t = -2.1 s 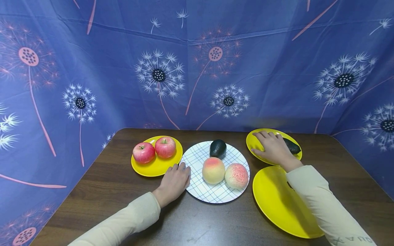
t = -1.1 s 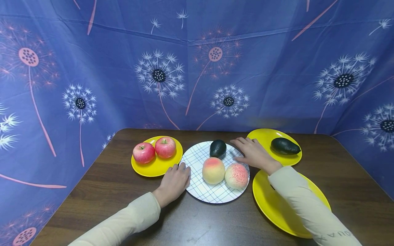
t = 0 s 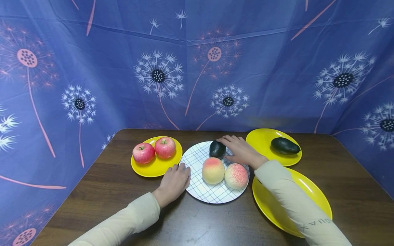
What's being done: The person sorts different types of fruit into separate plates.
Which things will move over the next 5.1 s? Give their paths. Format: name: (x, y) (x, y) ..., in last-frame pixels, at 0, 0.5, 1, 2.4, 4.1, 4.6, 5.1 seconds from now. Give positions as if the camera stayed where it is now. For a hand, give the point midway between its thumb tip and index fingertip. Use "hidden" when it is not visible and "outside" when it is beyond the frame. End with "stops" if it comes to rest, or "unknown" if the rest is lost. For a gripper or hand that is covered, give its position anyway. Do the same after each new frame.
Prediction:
dark green avocado: (217, 150) (217, 150) (217, 149) (220, 149) (245, 143) (252, 141) (256, 141)
right hand: (225, 150) (222, 151) (220, 152) (222, 151) (249, 143) (256, 142) (260, 141)

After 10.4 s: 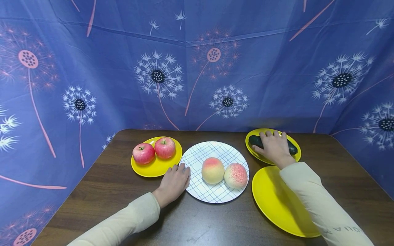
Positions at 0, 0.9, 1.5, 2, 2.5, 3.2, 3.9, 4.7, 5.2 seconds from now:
right hand: (263, 141) (259, 143) (252, 147) (246, 154) (242, 161) (238, 173) (236, 177) stops

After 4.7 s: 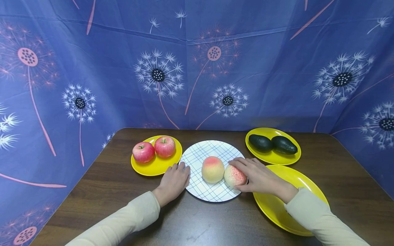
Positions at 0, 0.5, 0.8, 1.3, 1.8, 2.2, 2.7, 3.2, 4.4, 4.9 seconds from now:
pale peach with pink speckles: (236, 176) (236, 176) (237, 174) (244, 171) (253, 169) (260, 168) (270, 170) (279, 172) (287, 177) (287, 178)
right hand: (236, 177) (235, 177) (237, 176) (244, 173) (253, 171) (260, 171) (271, 172) (279, 176) (287, 181) (286, 180)

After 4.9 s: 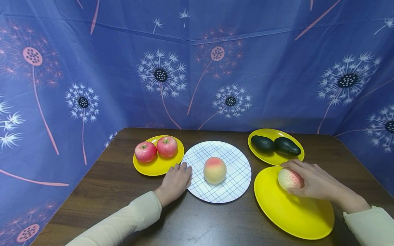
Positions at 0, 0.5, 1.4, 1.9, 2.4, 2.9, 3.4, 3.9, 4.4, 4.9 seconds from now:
right hand: (289, 182) (282, 175) (259, 171) (247, 170) (236, 170) (226, 172) (218, 171) (214, 173) stops

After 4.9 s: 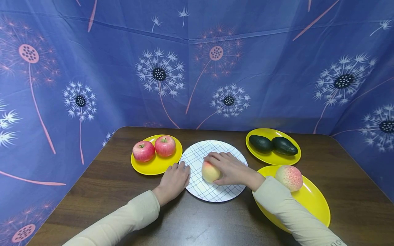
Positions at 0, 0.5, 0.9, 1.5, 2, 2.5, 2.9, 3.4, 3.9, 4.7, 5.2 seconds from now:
yellow peach with red blush: (213, 169) (213, 170) (213, 170) (219, 170) (229, 170) (238, 171) (248, 172) (257, 175) (262, 178) (267, 184) (269, 188)
right hand: (212, 174) (212, 174) (212, 175) (219, 174) (228, 173) (238, 174) (248, 175) (258, 178) (264, 182) (268, 187) (271, 192)

